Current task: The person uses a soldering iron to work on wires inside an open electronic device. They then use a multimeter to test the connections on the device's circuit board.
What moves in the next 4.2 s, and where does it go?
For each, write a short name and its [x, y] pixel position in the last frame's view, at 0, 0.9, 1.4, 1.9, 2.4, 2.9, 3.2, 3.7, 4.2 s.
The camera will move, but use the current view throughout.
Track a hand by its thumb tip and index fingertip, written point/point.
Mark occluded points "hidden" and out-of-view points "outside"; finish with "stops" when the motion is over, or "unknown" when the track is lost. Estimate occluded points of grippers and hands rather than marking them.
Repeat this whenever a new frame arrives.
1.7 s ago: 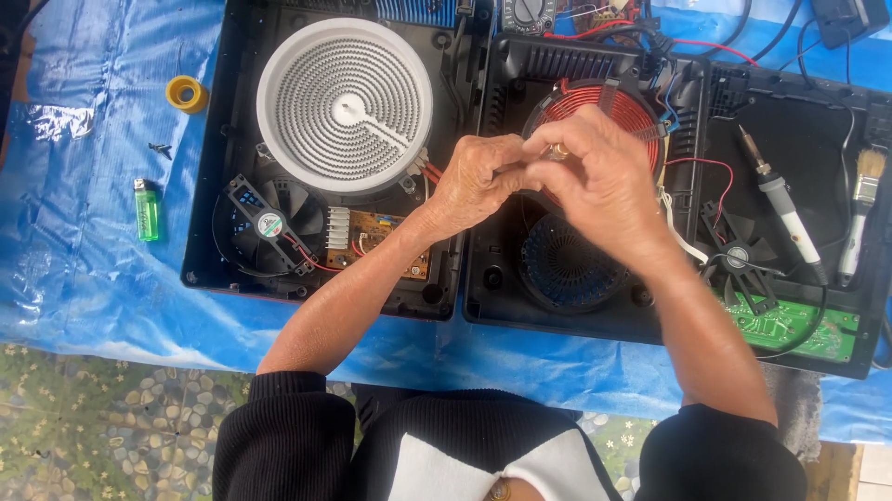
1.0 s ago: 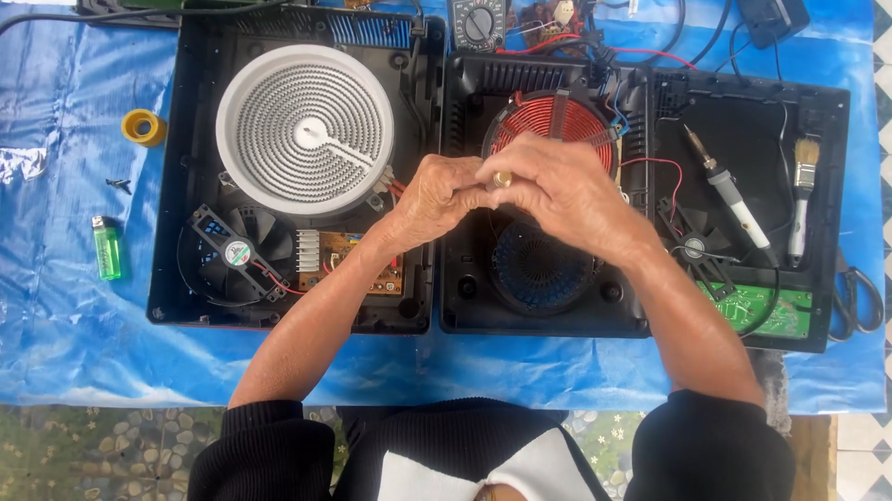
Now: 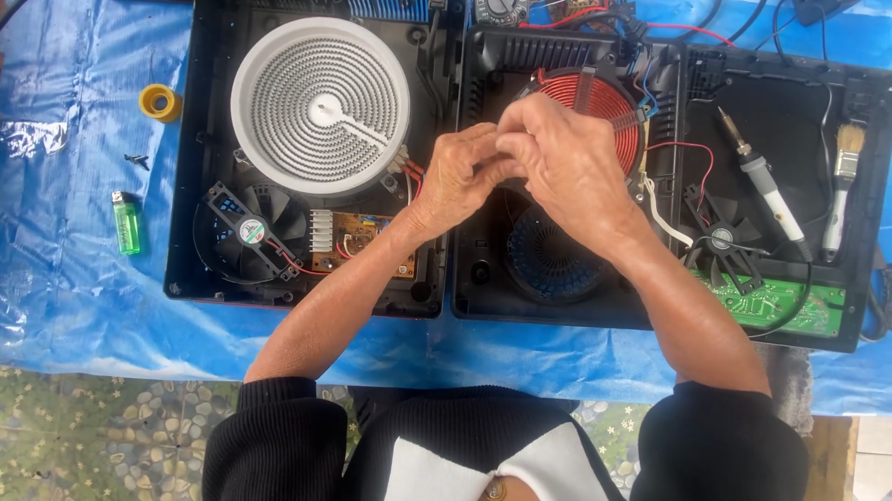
clear tester screwdriver with brass cap: [551, 145] [536, 139] [525, 130] [517, 117] [516, 130] [513, 136] [522, 135] [501, 142] [521, 165]
left hand: [525, 162]/[519, 159] [519, 162]/[536, 150] [513, 158]/[519, 153] [513, 157]/[509, 147] [514, 163]/[509, 163] [510, 167]/[500, 172] [514, 163]/[504, 167] [485, 173]/[487, 171] [78, 132]/[95, 126]
right hand: [503, 130]/[500, 128] [517, 147]/[514, 135] [513, 111]/[529, 104] [505, 94]/[515, 104] [501, 122]/[506, 117] [507, 135]/[508, 119] [513, 120]/[529, 107] [493, 125]/[501, 124] [522, 159]/[535, 146]

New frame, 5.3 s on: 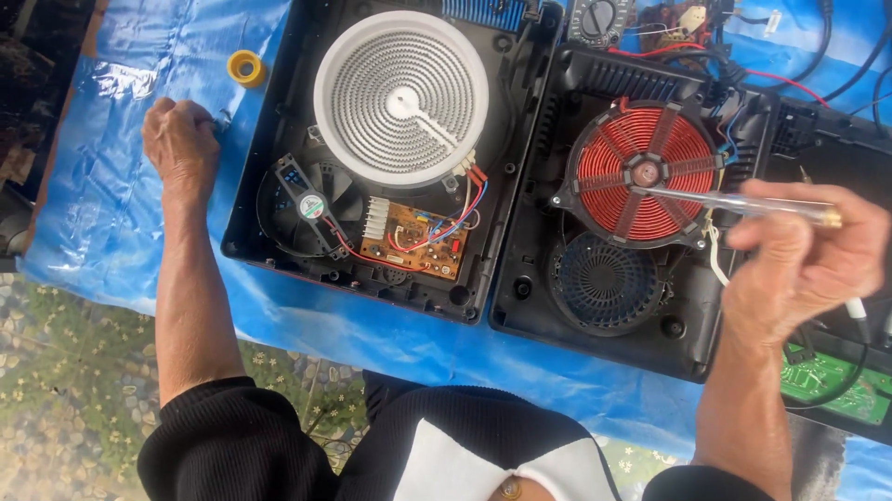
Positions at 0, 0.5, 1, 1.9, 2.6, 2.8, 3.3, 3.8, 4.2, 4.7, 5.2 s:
clear tester screwdriver with brass cap: [739, 205] [781, 219] [814, 231] [802, 60] [816, 50] [817, 55] [797, 81] [783, 80] [800, 82] [792, 87] [771, 85]
left hand: [193, 126]/[208, 119] [161, 103]/[167, 92] [371, 17]/[379, 23] [752, 44]/[745, 64] [749, 56]/[763, 54] [735, 64]/[753, 64] [693, 87]/[696, 96] [697, 86]/[697, 90] [699, 83]/[707, 91] [691, 85]/[695, 93] [688, 83]/[700, 90]

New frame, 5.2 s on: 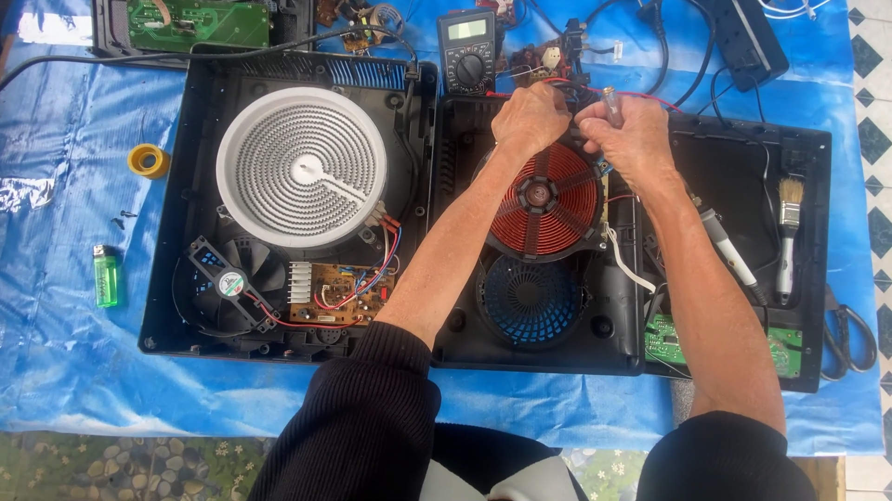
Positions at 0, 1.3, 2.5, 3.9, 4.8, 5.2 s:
clear tester screwdriver with brass cap: [613, 109] [602, 96] [609, 97] [587, 116] [589, 103] [591, 104]
left hand: [554, 114]/[567, 118] [555, 118]/[564, 121] [544, 121]/[558, 120] [547, 118]/[552, 117] stops
right hand: [584, 125]/[578, 123] [574, 129]/[564, 116] [578, 116]/[579, 119] [573, 114]/[581, 120] [561, 122]/[570, 129] [567, 122]/[574, 116]

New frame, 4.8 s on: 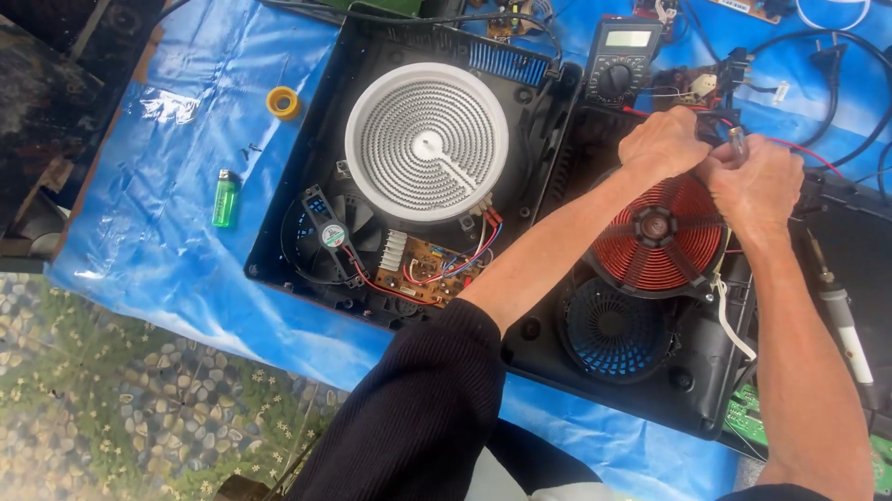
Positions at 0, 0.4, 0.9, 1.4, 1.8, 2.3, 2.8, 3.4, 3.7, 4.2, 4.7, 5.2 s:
left hand: [695, 149]/[690, 144] [698, 149]/[691, 145] [698, 150]/[703, 150] [699, 147]/[701, 146] [699, 149]/[701, 150] [701, 149]/[704, 144] [693, 147]/[710, 148] [694, 143]/[708, 147] [696, 147]/[708, 146] [701, 149]/[709, 152] [693, 166]/[693, 168] [710, 158]/[703, 158]
right hand: [701, 159]/[707, 167] [707, 161]/[715, 155] [720, 159]/[730, 169] [723, 160]/[721, 163] [723, 167]/[719, 168] [716, 164]/[715, 170] [708, 170]/[715, 167] [709, 165]/[716, 156] [720, 165]/[718, 160] [723, 170]/[721, 156] [727, 166]/[718, 162] [731, 175]/[721, 160]

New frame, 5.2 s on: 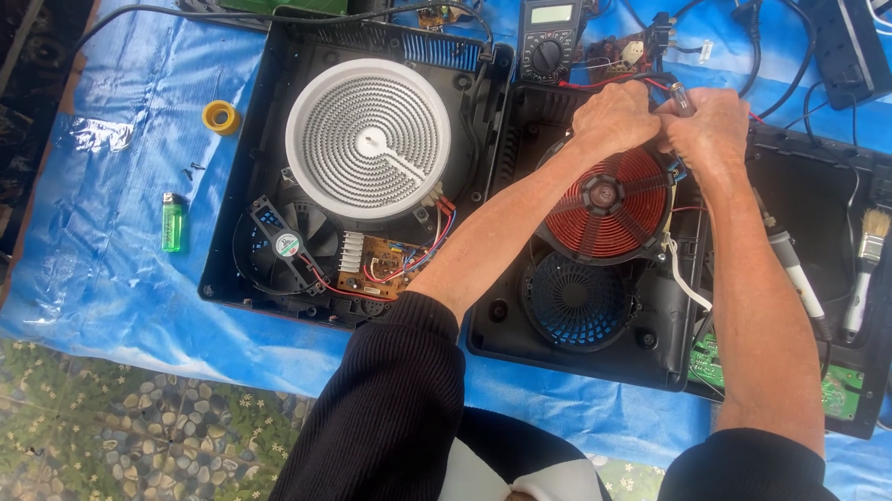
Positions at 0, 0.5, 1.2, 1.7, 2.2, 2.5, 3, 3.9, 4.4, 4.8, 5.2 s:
clear tester screwdriver with brass cap: [682, 100] [679, 105] [685, 107] [682, 106] [665, 124] [662, 121] [663, 109] [665, 107] [665, 103] [667, 106] [676, 116]
left hand: [645, 123]/[639, 124] [648, 125]/[639, 125] [650, 138]/[643, 131] [643, 136]/[642, 133] [631, 118]/[639, 124] [633, 115]/[639, 119] [635, 114]/[641, 118] [641, 121]/[639, 119] [641, 126]/[634, 119] [619, 118]/[634, 127] [621, 115]/[631, 126]
right hand: [666, 137]/[655, 124] [662, 129]/[657, 128] [659, 132]/[658, 116] [664, 124]/[661, 117] [657, 121]/[659, 128] [642, 118]/[674, 129] [646, 119]/[674, 134] [668, 123]/[669, 119] [661, 112]/[669, 116] [655, 117]/[661, 117] [657, 125]/[658, 117]

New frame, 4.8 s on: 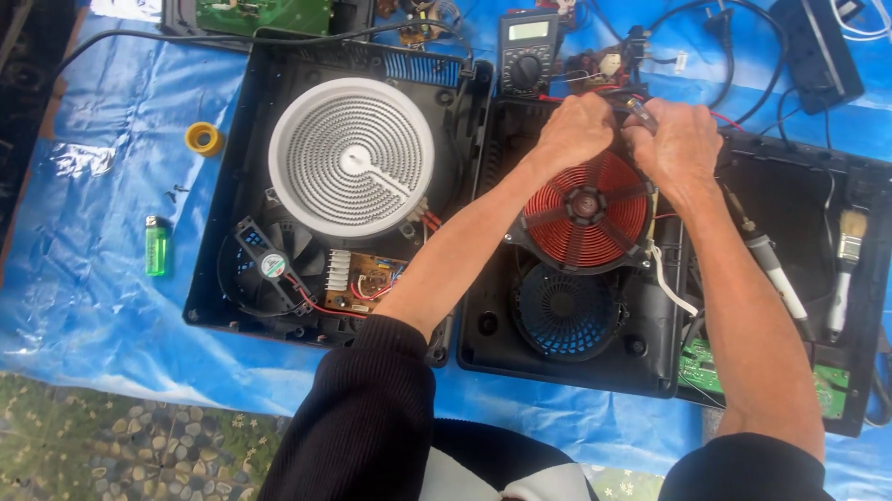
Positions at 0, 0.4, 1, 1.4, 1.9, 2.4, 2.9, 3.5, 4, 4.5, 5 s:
clear tester screwdriver with brass cap: [643, 116] [652, 126] [631, 129] [652, 125] [631, 138] [622, 136] [623, 146] [625, 148] [635, 134] [631, 129] [630, 126]
left hand: [596, 129]/[612, 137] [598, 126]/[609, 136] [597, 127]/[610, 130] [599, 127]/[607, 128] [598, 128]/[605, 130] [590, 131]/[604, 132] [628, 236]/[593, 148] [628, 237]/[593, 150] [627, 234]/[610, 153] [626, 233]/[619, 168] [628, 234]/[620, 169]
right hand: [632, 127]/[638, 127] [634, 135]/[634, 127] [627, 131]/[629, 134] [641, 127]/[647, 127] [632, 133]/[631, 137] [633, 135]/[631, 138] [623, 129]/[629, 134] [626, 131]/[628, 137] [626, 132]/[629, 136] [611, 143]/[630, 136] [617, 138]/[626, 129]

